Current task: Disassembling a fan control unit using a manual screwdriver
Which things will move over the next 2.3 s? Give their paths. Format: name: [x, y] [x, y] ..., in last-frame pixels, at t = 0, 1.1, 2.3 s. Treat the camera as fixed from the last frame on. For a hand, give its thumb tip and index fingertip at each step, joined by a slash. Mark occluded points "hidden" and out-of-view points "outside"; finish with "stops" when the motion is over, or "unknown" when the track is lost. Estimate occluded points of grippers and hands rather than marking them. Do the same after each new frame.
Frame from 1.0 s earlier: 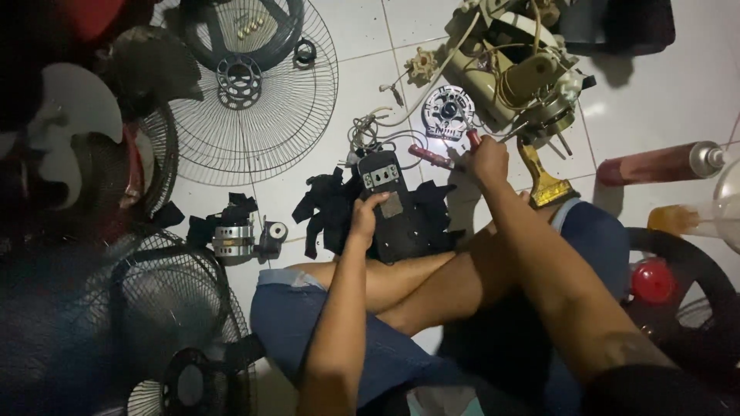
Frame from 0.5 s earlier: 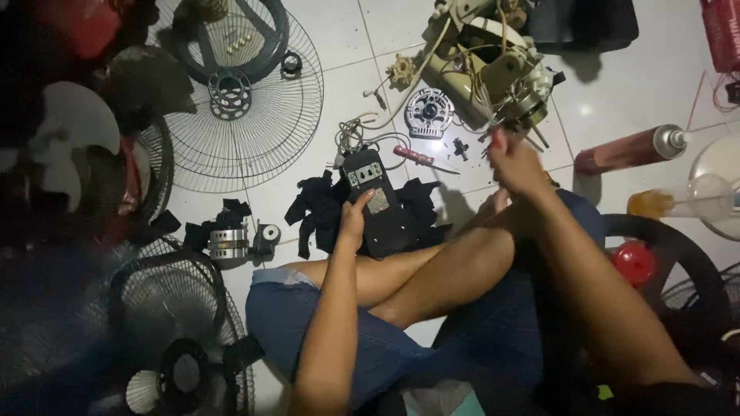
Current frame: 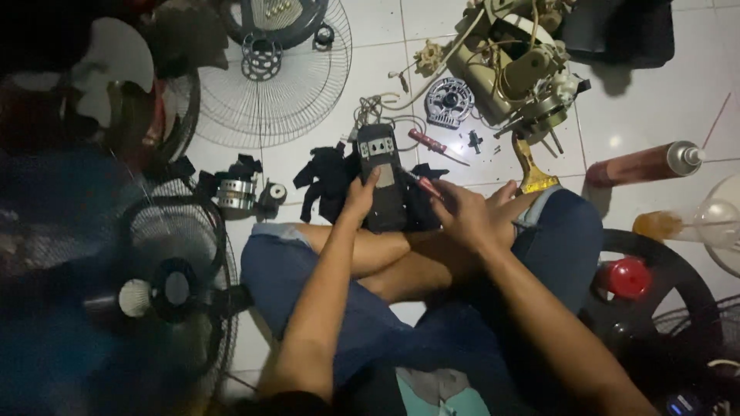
red-handled screwdriver: [424, 185] [430, 215] [436, 187]
right hand: [433, 198]/[433, 180] [439, 223]/[440, 212] [448, 202]/[443, 195]

